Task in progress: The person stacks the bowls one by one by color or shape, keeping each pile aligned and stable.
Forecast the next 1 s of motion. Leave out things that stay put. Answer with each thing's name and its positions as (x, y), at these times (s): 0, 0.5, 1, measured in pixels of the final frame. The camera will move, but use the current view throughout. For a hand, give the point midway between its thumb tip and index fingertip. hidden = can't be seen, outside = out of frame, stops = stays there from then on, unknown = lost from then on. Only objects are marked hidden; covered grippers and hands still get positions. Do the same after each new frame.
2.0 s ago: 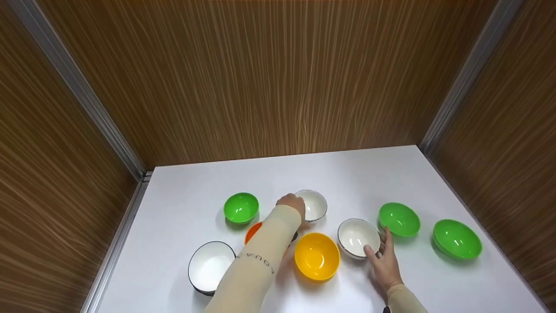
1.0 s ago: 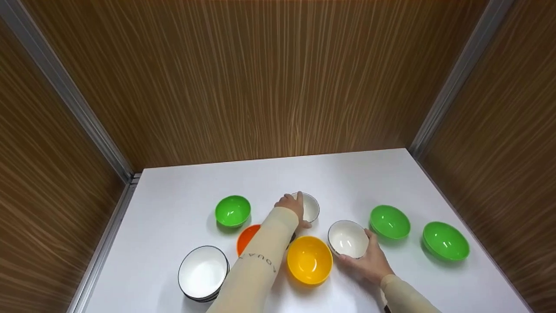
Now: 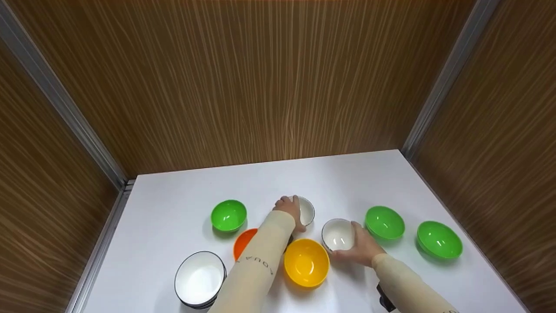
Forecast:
left hand: (305, 209) (306, 211) (317, 210)

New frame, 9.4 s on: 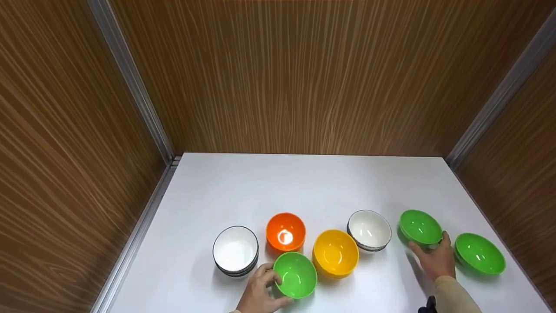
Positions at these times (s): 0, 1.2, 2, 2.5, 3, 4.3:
green bowl: (420, 228) (420, 227) (421, 228) (421, 229) (424, 212) (322, 228)
left hand: (292, 290) (291, 276) stops

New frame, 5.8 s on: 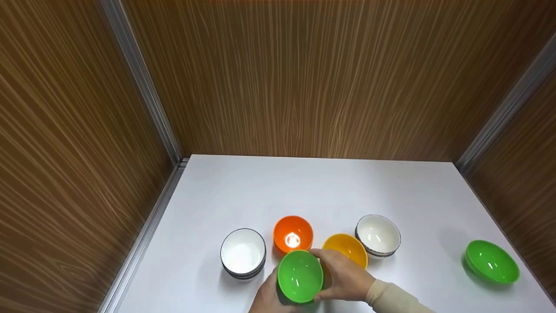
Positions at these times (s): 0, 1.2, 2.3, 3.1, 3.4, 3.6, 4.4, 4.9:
right hand: (315, 273) (313, 276) (315, 276) (315, 275) (314, 275) (318, 261) (419, 202) (468, 220)

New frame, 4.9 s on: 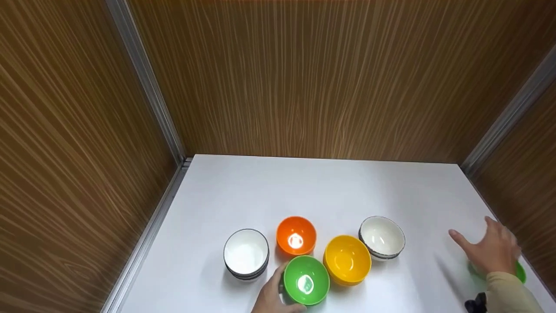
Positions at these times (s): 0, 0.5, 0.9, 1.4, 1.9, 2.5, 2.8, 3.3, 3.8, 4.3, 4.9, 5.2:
green bowl: (516, 271) (516, 271) (516, 271) (495, 258) (484, 256) (457, 252) (456, 250) (458, 247) (450, 229) (418, 217) (375, 227) (354, 233)
right hand: (474, 222) (494, 243) (487, 248) (493, 254) (482, 254) (462, 249) (463, 246) (463, 242) (451, 224) (421, 212) (377, 221) (357, 228)

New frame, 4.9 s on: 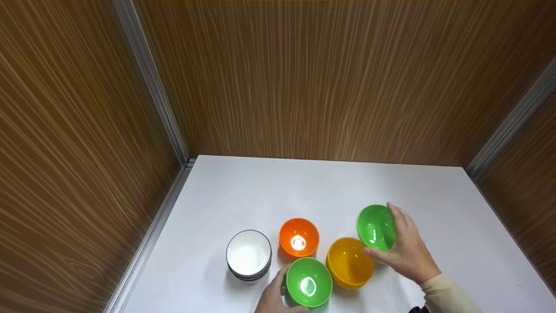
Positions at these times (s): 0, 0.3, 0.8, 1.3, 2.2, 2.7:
green bowl: (309, 283) (308, 282) (308, 283) (305, 293) (303, 298) (304, 300)
green bowl: (378, 229) (358, 234) (326, 250) (312, 263) (306, 277) (307, 280)
right hand: (380, 224) (360, 231) (329, 247) (316, 262) (308, 275) (307, 280)

